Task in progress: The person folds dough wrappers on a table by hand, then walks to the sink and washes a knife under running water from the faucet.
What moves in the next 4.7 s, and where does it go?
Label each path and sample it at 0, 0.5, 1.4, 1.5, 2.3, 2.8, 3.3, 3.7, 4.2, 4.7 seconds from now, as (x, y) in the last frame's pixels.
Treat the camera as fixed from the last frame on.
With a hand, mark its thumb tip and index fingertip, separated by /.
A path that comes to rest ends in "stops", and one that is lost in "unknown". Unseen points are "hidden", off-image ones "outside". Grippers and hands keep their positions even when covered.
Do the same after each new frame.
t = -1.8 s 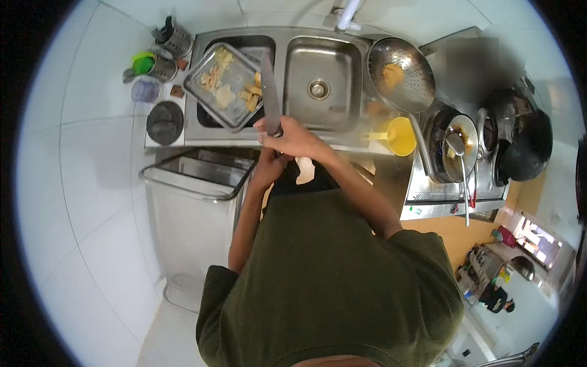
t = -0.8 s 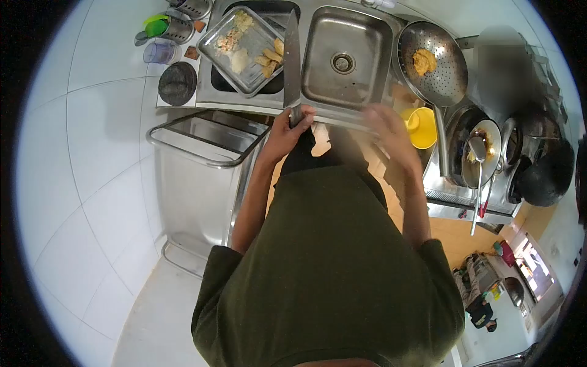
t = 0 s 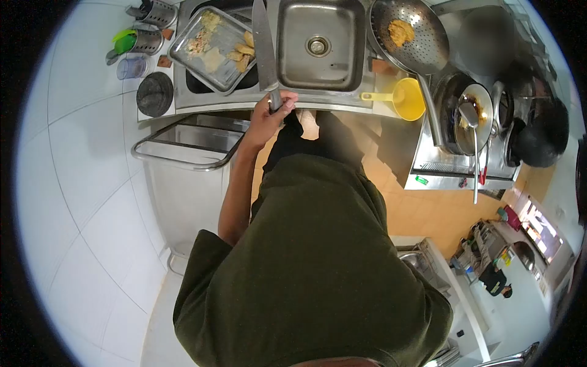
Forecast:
steel kitchen knife: (267, 61) (270, 64) (274, 60) (279, 57) (307, 67) (321, 61) (318, 56) (320, 56) (320, 50) (320, 47)
left hand: (291, 102)/(294, 98) (291, 106)/(294, 102) (295, 103)/(296, 98) (298, 103)/(300, 97) (322, 105)/(324, 103) (339, 100)/(341, 96) (337, 79)/(344, 81) (336, 71)/(345, 73) (337, 63)/(344, 66) (339, 63)/(347, 66)
right hand: (360, 186)/(364, 182) (358, 188)/(362, 184) (361, 190)/(365, 185) (363, 195)/(366, 190) outside outside outside outside (326, 26)/(334, 14) (306, 19)/(303, 22)

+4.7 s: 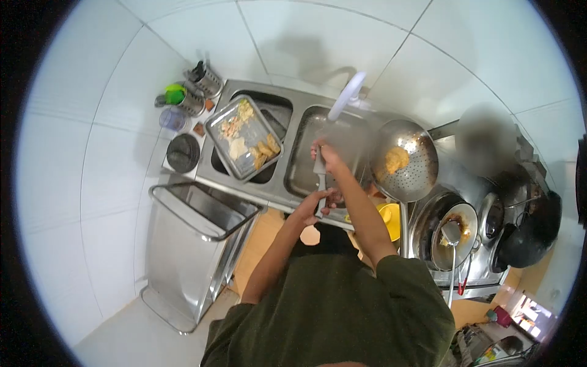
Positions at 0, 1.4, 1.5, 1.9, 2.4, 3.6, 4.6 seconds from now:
steel kitchen knife: (320, 171) (334, 139) (335, 140) (331, 145) (326, 160) (331, 166) (319, 131)
left hand: (330, 190)/(336, 193) (327, 146)/(327, 145) (326, 145)/(326, 143) (328, 137)/(334, 145) (327, 136)/(329, 139) (322, 126)/(328, 132) (309, 115)/(310, 114)
right hand: (317, 140)/(314, 142) (338, 128)/(338, 127) (341, 126)/(340, 127) (333, 132)/(337, 133) (324, 150)/(328, 144) (324, 157)/(325, 165) (321, 143)/(331, 138)

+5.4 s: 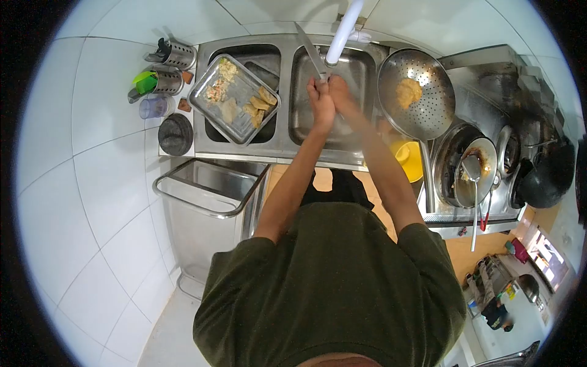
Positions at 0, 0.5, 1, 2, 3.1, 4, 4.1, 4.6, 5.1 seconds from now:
steel kitchen knife: (319, 66) (329, 73) (329, 87) (334, 105) (344, 115) (351, 137) (355, 129) (313, 87) (298, 53)
left hand: (321, 80)/(314, 77) (355, 125)/(346, 106) (322, 86)/(322, 89) (322, 73)/(330, 73) (291, 55)/(295, 54) (301, 57)/(304, 57) (320, 74)/(321, 75) (299, 81)/(295, 77) (296, 55)/(289, 49)
right hand: (318, 80)/(325, 84) (334, 67)/(324, 81) (338, 87)/(330, 104) (341, 108)/(334, 121) (351, 137)/(358, 129) (355, 142)/(350, 153) (362, 130)/(351, 142) (329, 107)/(329, 102) (305, 73)/(314, 69)

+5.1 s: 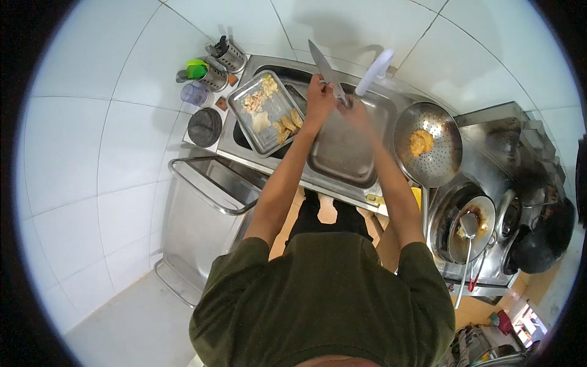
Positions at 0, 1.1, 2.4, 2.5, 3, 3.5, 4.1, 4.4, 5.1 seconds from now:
steel kitchen knife: (334, 84) (335, 84) (335, 104) (338, 105) (364, 126) (387, 137) (372, 141) (380, 137) (344, 123)
left hand: (332, 85)/(328, 78) (333, 86)/(327, 79) (328, 106)/(323, 102) (331, 106)/(327, 102) (353, 110)/(356, 107) (343, 95)/(353, 102) (333, 82)/(337, 81) (349, 98)/(354, 102) (326, 78)/(334, 90)
right hand: (336, 103)/(344, 103) (340, 109)/(346, 109) (353, 92)/(348, 91) (356, 99)/(351, 97) (375, 133)/(374, 128) (392, 148)/(397, 143) (385, 160)/(382, 152) (381, 150)/(389, 143) (376, 159)/(379, 145)

